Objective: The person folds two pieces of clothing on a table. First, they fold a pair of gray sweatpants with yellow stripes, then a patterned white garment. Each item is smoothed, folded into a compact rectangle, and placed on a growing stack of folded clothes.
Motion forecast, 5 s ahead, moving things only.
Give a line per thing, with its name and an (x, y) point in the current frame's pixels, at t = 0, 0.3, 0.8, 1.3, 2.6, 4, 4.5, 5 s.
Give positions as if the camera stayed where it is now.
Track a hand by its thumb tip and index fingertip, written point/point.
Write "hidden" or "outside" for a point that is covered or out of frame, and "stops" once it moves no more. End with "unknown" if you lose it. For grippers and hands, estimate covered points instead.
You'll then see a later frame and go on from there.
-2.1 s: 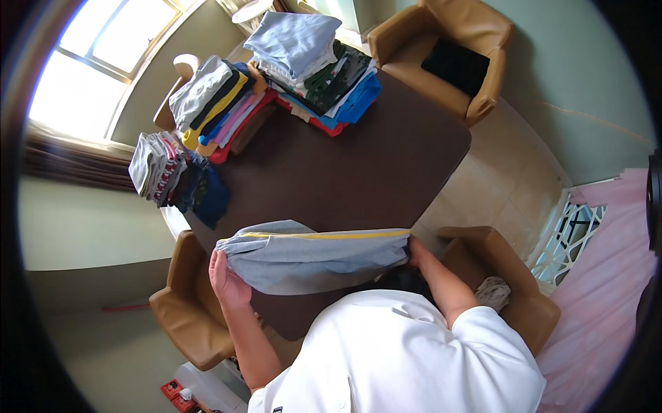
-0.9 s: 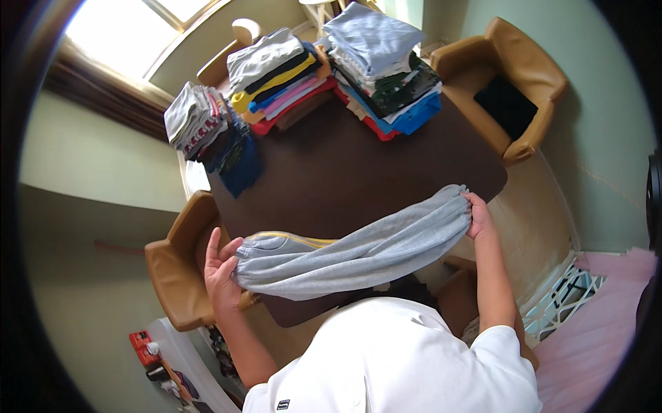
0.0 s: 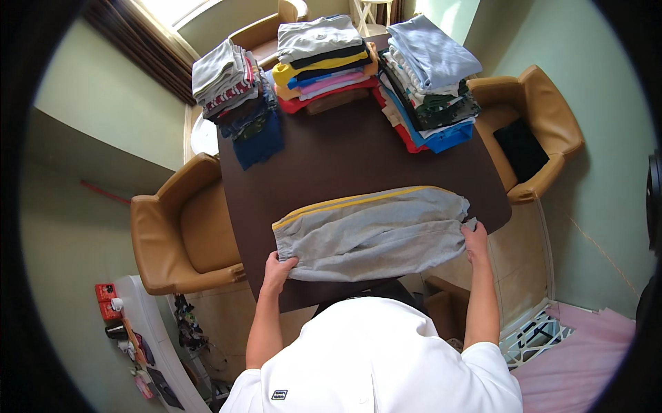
gray sweatpants with yellow stripes: (367, 235) (367, 236) (359, 240) (356, 245) (350, 242) (348, 244) (361, 248) (371, 233)
left hand: (296, 258)/(287, 250) (292, 256)/(293, 249) (293, 285)/(293, 268) (278, 281)/(279, 276) (287, 269)/(283, 261) (288, 237)/(292, 236) (273, 240)/(278, 239) (271, 239)/(275, 241)
right hand: (463, 226)/(466, 223) (463, 228)/(467, 226) (466, 245)/(469, 239) (483, 254)/(483, 253) (391, 294)/(390, 289) (414, 300)/(415, 297) (468, 273)/(467, 267) (459, 192)/(460, 188)

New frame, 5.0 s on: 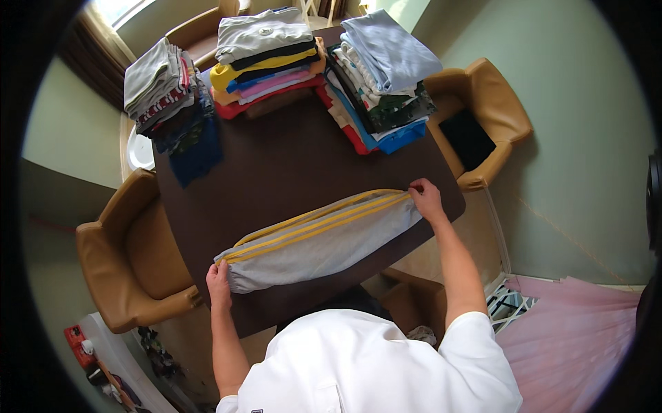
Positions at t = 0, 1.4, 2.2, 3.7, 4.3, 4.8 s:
gray sweatpants with yellow stripes: (326, 242) (312, 244) (302, 253) (301, 252) (319, 242) (314, 252)
left hand: (222, 260)/(227, 261) (233, 269)/(228, 260) (214, 271)/(210, 264) (214, 270)/(211, 263) (221, 274)/(214, 265) (228, 271)/(218, 270)
right hand: (411, 189)/(412, 185) (405, 203)/(410, 199) (387, 239)/(385, 230) (390, 229)/(399, 222) (421, 200)/(423, 195) (413, 206)/(426, 194)

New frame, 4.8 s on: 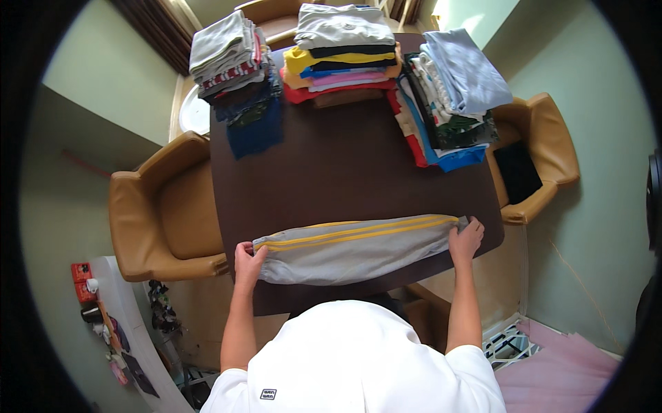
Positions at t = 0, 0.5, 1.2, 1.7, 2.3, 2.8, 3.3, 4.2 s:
gray sweatpants with yellow stripes: (354, 250) (346, 245) (351, 237) (355, 235) (353, 232) (352, 236) (351, 241) (352, 246)
left hand: (264, 248)/(252, 245) (317, 257)/(316, 235) (312, 258)/(307, 233) (330, 270)/(331, 262) (327, 255)/(326, 252) (320, 253)/(325, 250) (302, 226)/(308, 221) (297, 247)/(286, 220)
right hand: (457, 228)/(472, 219) (360, 255)/(361, 232) (388, 241)/(398, 215) (370, 269)/(371, 271) (353, 264)/(353, 256) (328, 265)/(323, 270) (339, 280)/(336, 282) (371, 235)/(391, 217)

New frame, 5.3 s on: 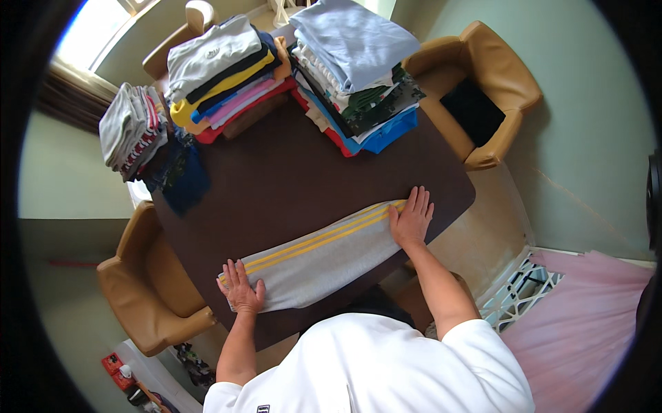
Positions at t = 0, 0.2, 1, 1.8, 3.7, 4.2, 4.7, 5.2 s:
gray sweatpants with yellow stripes: (323, 258) (319, 256) (316, 254) (299, 271) (312, 260) stops
left hand: (259, 283)/(236, 261) (258, 279)/(234, 257) (336, 281)/(334, 253) (253, 283)/(238, 277) (304, 275)/(282, 264) (301, 274)/(279, 261) stops
right hand: (393, 207)/(417, 189) (392, 206)/(414, 186) (398, 219)/(405, 211) (350, 248)/(355, 228) (327, 253)/(332, 242) (325, 252)/(331, 241) (321, 257)/(329, 242) (324, 258)/(329, 245)

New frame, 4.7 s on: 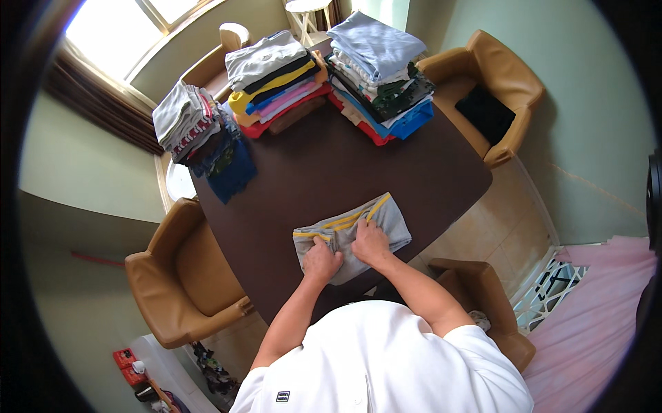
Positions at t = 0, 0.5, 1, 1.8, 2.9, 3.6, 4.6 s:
gray sweatpants with yellow stripes: (348, 241) (347, 241) (345, 242) (351, 238) (337, 244) (335, 245) (335, 249)
left hand: (337, 253)/(319, 245) (337, 251)/(319, 243) (320, 251)/(310, 248) (367, 257)/(358, 237) (351, 250)/(350, 246) (338, 251)/(331, 241) (329, 267)/(317, 261)
right hand: (356, 239)/(364, 226) (360, 240)/(364, 229) (358, 240)/(361, 230) (399, 220)/(408, 210) (353, 245)/(357, 241) (341, 256)/(345, 251) (326, 254)/(315, 230)

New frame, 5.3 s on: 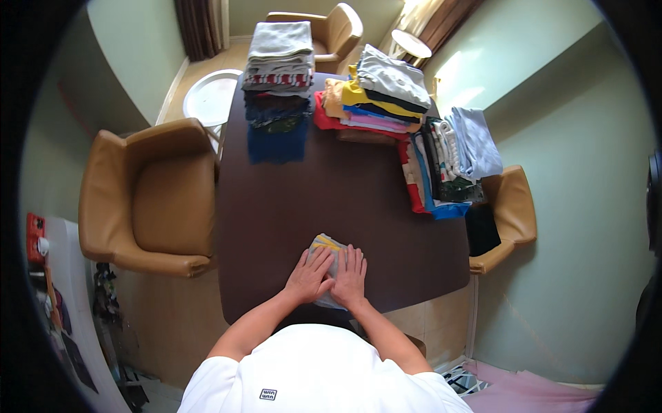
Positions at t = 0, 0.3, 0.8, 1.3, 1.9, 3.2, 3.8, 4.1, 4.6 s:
gray sweatpants with yellow stripes: (331, 268) (333, 271) (327, 273) (324, 269) (325, 278) (349, 282) (348, 260) (355, 230) (407, 71)
left hand: (333, 281)/(332, 255) (329, 282)/(329, 258) (320, 284)/(322, 259) (317, 276)/(320, 251) (317, 275)/(305, 263) (326, 284)/(330, 266) (323, 265)/(323, 251) (329, 228)/(323, 218) (386, 60)/(376, 57)
right hand: (328, 274)/(341, 250) (328, 283)/(343, 259) (324, 286)/(339, 261) (321, 280)/(336, 256) (335, 278)/(339, 252) (377, 281)/(364, 270) (357, 274)/(355, 262) (374, 241)/(366, 228) (428, 76)/(424, 74)

